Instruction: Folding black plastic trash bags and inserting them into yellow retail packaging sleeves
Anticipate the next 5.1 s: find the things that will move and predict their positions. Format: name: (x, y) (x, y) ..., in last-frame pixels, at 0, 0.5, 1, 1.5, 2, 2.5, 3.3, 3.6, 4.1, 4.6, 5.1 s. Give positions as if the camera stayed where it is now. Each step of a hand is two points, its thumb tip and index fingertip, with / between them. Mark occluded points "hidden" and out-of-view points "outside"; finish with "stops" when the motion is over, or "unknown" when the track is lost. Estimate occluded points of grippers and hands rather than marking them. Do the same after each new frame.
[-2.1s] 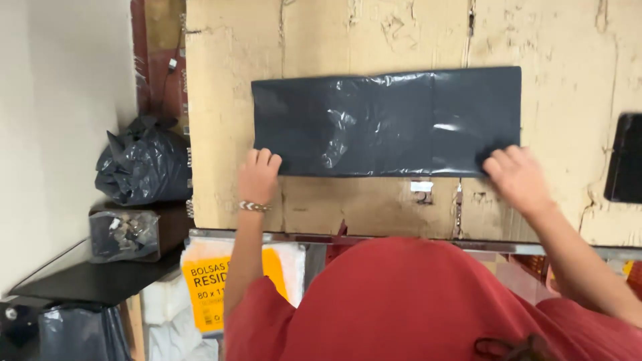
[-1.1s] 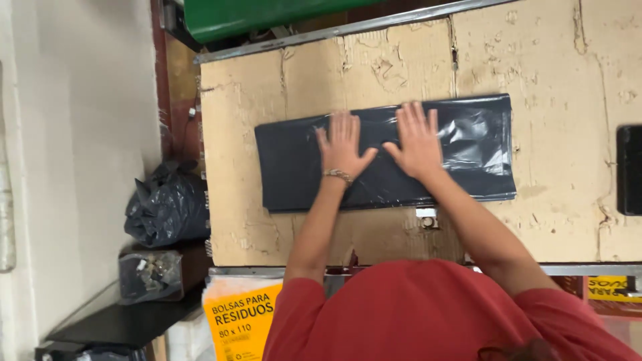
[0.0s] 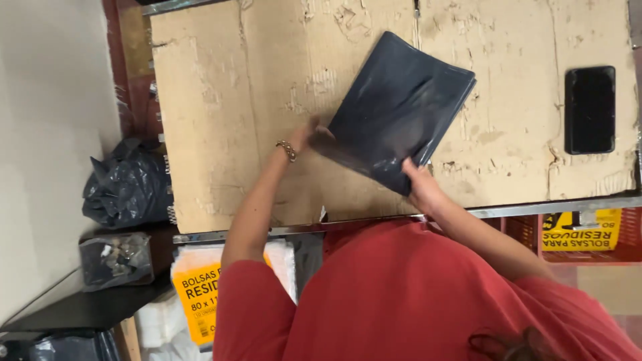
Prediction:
black plastic trash bags: (398, 110) (405, 109) (405, 133) (330, 138) (332, 137) (336, 145) (410, 154) (402, 166) (402, 155) (383, 132) (320, 141)
yellow packaging sleeve: (204, 299) (204, 299) (204, 299) (208, 304) (213, 301) (175, 309) (248, 103) (258, 88) (251, 94) (242, 91) (236, 64)
left hand: (325, 122)/(333, 141) (346, 106)/(333, 105) (372, 132)/(364, 135) (259, 273)/(258, 273) (260, 281)/(266, 282) (180, 330)/(186, 324) (317, 113)/(317, 115) (322, 119)/(316, 119) (323, 107)/(315, 113) (292, 139)/(290, 133) (254, 148)/(246, 133)
right hand: (402, 162)/(401, 167) (423, 173)/(423, 176) (432, 108)/(429, 80) (367, 135)/(366, 127) (365, 134)/(365, 126) (374, 145)/(370, 134) (455, 173)/(458, 164) (447, 177)/(449, 168) (447, 166)/(448, 158) (421, 143)/(425, 136) (359, 133)/(357, 136)

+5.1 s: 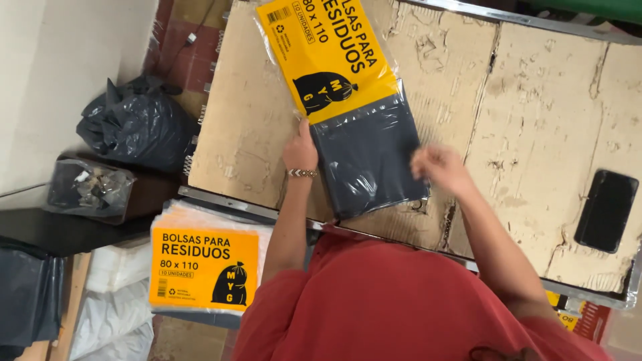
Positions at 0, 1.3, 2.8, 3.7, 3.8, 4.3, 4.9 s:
black plastic trash bags: (369, 152) hidden outside hidden hidden hidden hidden
yellow packaging sleeve: (328, 52) (411, 100) outside (552, 318) stops
left hand: (305, 135)/(304, 118) (369, 169)/(381, 157) (441, 212)/(445, 213) (374, 157)/(378, 153) (372, 159)/(376, 155) (377, 165)/(383, 162) (367, 165)/(374, 157)
right hand: (415, 160)/(411, 161) (464, 180)/(457, 181) outside (476, 183)/(478, 188) (455, 167)/(465, 164) (418, 156)/(441, 134) (415, 159)/(437, 136)

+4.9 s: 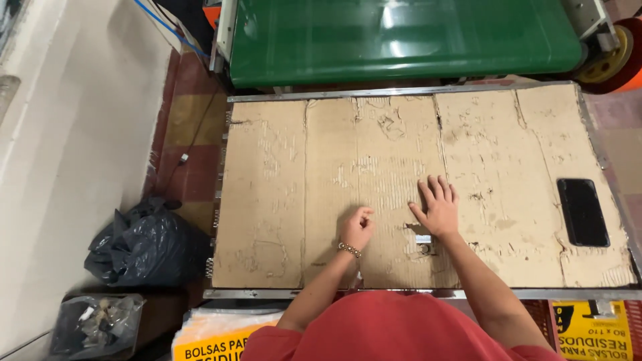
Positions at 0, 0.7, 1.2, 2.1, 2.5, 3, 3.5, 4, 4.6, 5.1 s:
black plastic trash bags: hidden hidden (344, 19) (344, 188) (351, 171) (361, 137) (365, 168) (363, 165) (362, 169) (366, 170)
left hand: (369, 222)/(372, 212) (350, 111)/(348, 114) (330, 74)/(333, 80) (274, 229)/(267, 241) (269, 126)/(272, 124) (271, 211)/(264, 223) (269, 263)/(266, 272) (318, 214)/(297, 192) (355, 150)/(348, 127) (335, 120)/(332, 115)
right hand: (407, 204)/(418, 181) (412, 202)/(422, 178) (411, 200)/(422, 175) (459, 202)/(461, 190) (516, 205)/(511, 198) (466, 186)/(474, 198) (480, 236)/(489, 221) (417, 207)/(425, 180) (372, 145)/(376, 121) (430, 84)/(438, 82)

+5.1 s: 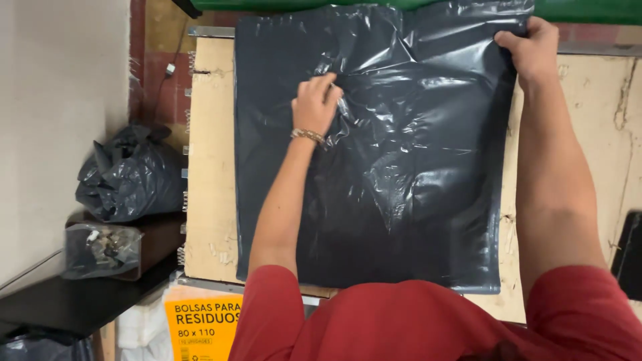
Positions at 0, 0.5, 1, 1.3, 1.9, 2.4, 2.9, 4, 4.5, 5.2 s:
black plastic trash bags: (373, 150) (373, 188) (374, 188) (377, 185) (383, 225) (380, 217) (387, 206) (441, 215) (443, 216) (368, 198)
left hand: (336, 89)/(334, 77) (216, 101)/(245, 99) (316, 106)/(303, 78) (262, 97)/(258, 91) (247, 254)/(257, 249) (345, 233)/(338, 205) (353, 199)/(335, 162) (365, 199)/(364, 196) (419, 195)/(405, 181) (260, 322)/(259, 324)
right hand: (495, 38)/(510, 36) (498, 118)/(501, 118) (434, 116)/(446, 80) (492, 95)/(499, 87) (487, 275)/(489, 273) (391, 247)/(409, 212) (412, 200)/(439, 167) (439, 267)/(431, 257) (505, 261)/(525, 249) (391, 223)/(395, 211)

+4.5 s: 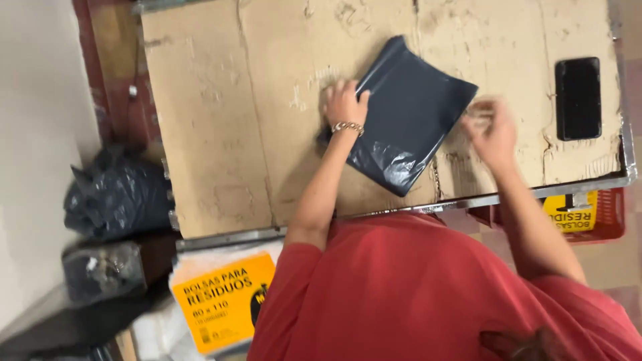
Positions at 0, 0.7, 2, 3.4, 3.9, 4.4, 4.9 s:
black plastic trash bags: (401, 117) (326, 137) (329, 142) (405, 175) (398, 133) (344, 143) (371, 202)
yellow packaging sleeve: (225, 303) (215, 311) (121, 274) (321, 48) (311, 42) (298, 40) (353, 126)
left hand: (372, 96)/(357, 89) (265, 274)/(265, 278) (123, 258)/(130, 251) (349, 98)/(341, 89) (298, 117)/(295, 113) (280, 135)/(277, 113) (322, 212)/(331, 195)
right hand: (456, 123)/(469, 107) (356, 132)/(357, 122) (362, 139)/(360, 134) (440, 183)/(440, 180) (420, 155)/(419, 156) (383, 80)/(383, 79) (416, 176)/(417, 180)

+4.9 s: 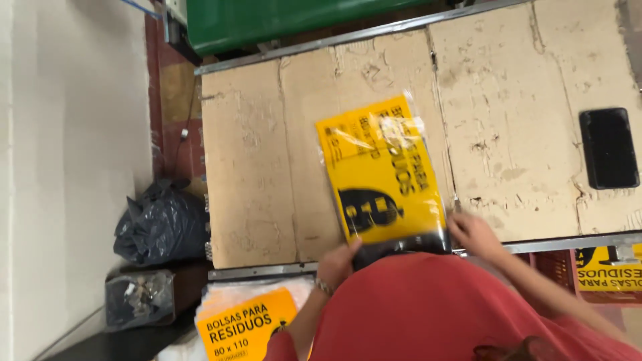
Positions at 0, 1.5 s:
black plastic trash bags: (399, 244) outside
yellow packaging sleeve: (381, 170) outside
left hand: (351, 252)/(360, 235) (434, 220)/(440, 220)
right hand: (445, 219)/(447, 224) outside

